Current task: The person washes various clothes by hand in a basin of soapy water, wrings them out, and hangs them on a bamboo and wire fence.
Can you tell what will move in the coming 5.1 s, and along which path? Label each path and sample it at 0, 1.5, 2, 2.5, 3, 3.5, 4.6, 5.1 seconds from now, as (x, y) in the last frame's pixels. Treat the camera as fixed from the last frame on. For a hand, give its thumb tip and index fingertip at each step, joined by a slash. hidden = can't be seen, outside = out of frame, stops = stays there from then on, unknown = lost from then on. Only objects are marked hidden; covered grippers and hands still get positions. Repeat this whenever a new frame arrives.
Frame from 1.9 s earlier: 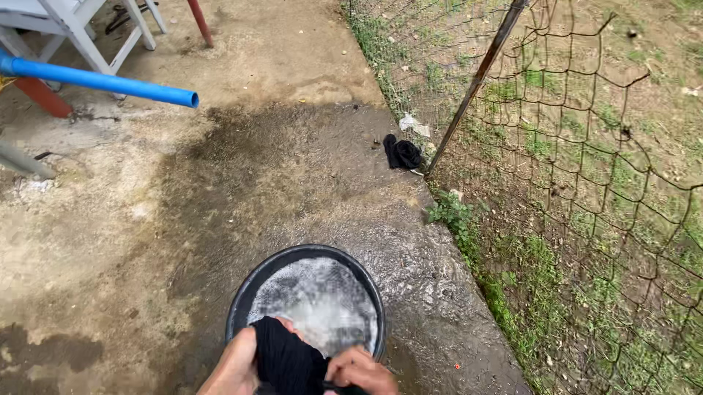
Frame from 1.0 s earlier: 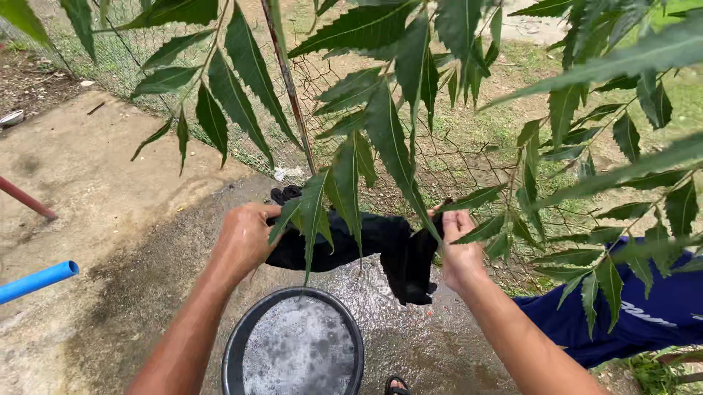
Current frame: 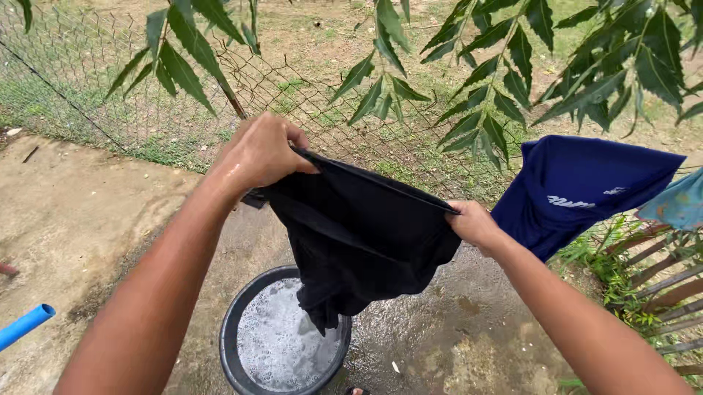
black shirt: (357, 241) (434, 234) (385, 172) (391, 146) (443, 177) (438, 175) hidden hidden
left hand: (308, 172)/(299, 159) (345, 166)/(355, 157) (305, 75)/(335, 73) (354, 84)/(361, 85) (374, 104)/(383, 102) (299, 266)/(308, 257) outside outside
right hand: (447, 214)/(442, 216) (575, 177)/(558, 151) (521, 159)/(512, 138) (515, 167)/(509, 150) (513, 152)/(506, 144) (456, 134)/(459, 132) outside outside

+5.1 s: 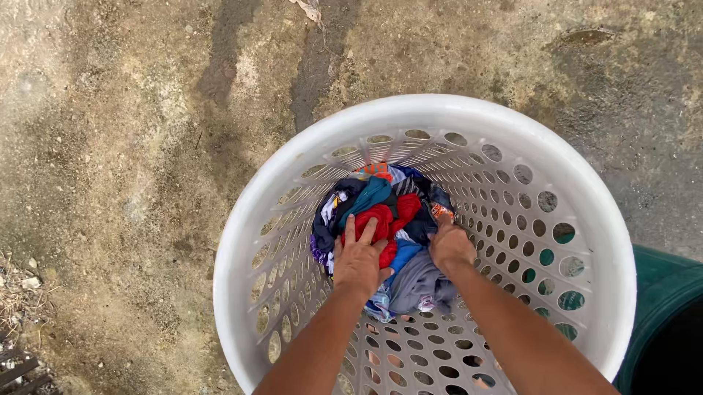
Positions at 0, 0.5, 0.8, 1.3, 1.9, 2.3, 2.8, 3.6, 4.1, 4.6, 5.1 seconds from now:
denim shorts with floral waistband: (431, 217) (508, 315) outside outside outside outside outside hidden hidden hidden hidden
left hand: (391, 275)/(387, 242) (460, 254)/(432, 224) outside outside outside outside/(672, 369) unknown
right hand: (432, 238)/(446, 221) outside unknown

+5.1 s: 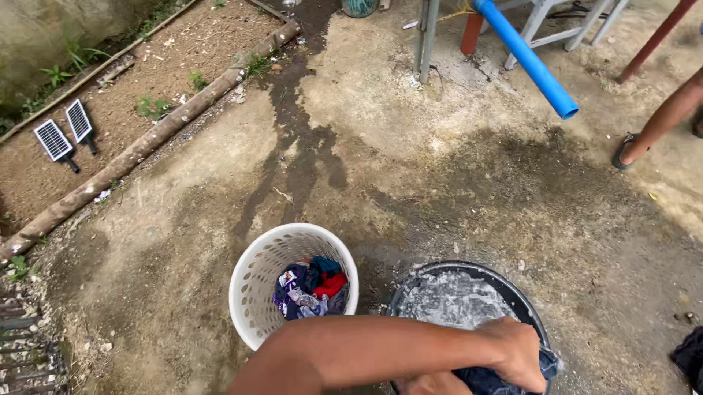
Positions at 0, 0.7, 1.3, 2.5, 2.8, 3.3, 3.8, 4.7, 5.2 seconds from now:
denim shorts with floral waistband: (500, 376) (114, 194) outside outside outside outside outside outside hidden
left hand: (526, 381)/(509, 363) (20, 189)/(28, 196) outside outside outside outside unknown
right hand: (392, 354)/(402, 350) (157, 192)/(169, 182) outside outside outside outside unknown

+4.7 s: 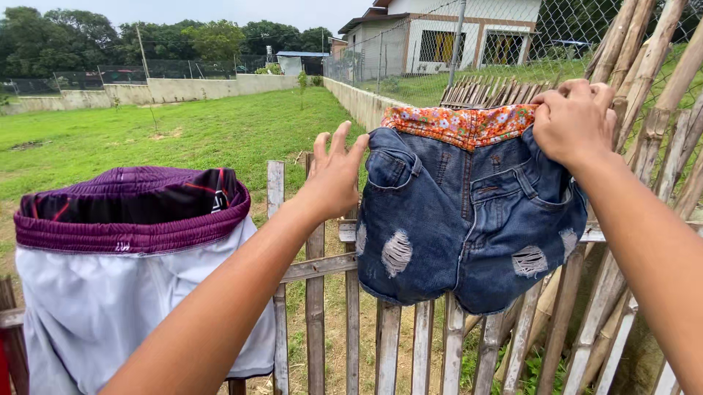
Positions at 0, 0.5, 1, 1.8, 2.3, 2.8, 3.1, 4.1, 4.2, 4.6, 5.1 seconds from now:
left hand: (352, 188)/(369, 141) outside unknown
right hand: (541, 115)/(535, 109) (29, 342)/(11, 329) unknown

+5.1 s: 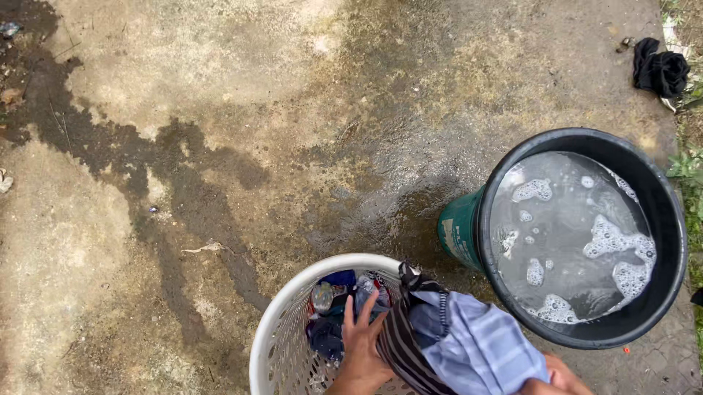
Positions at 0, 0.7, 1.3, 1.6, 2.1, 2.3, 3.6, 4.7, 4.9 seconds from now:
striped black and lavender garment: (461, 340) (538, 230) (622, 222) outside outside outside (579, 221) (576, 185) (643, 206)
left hand: (408, 352)/(394, 293) (571, 267)/(559, 217) (610, 286)/(610, 233) outside outside outside (516, 213)/(517, 159) (544, 210)/(526, 188) (536, 205)/(518, 187)
right hand: (496, 359)/(485, 352) (570, 262)/(576, 220) (654, 270)/(648, 260) outside unknown

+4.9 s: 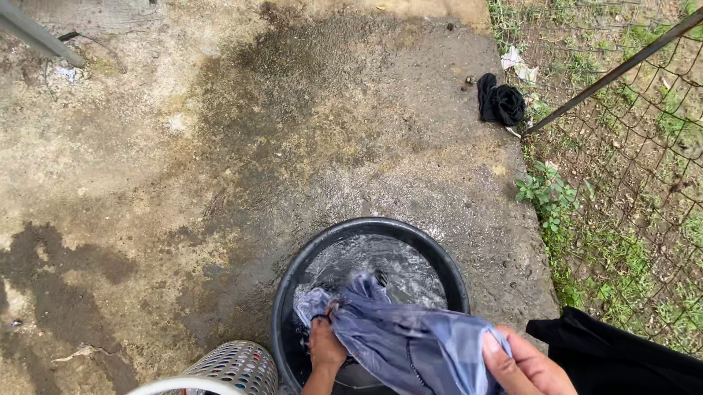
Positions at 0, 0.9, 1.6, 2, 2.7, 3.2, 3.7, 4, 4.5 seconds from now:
striped black and lavender garment: (406, 340) (362, 336) (373, 346) (391, 361) (394, 320) (395, 316) (477, 365) outside outside
left hand: (345, 325)/(334, 303) (350, 387)/(343, 328) (396, 322)/(396, 316) (410, 342)/(411, 333) (377, 357)/(358, 310) (366, 341)/(361, 329) (422, 357)/(401, 312) outside/(486, 382) outside/(373, 344)
right hand: (487, 342)/(468, 333) (400, 359)/(396, 343) outside (437, 373)/(424, 358) (438, 313)/(448, 299) (429, 304)/(429, 310) (497, 380)/(465, 375) outside outside

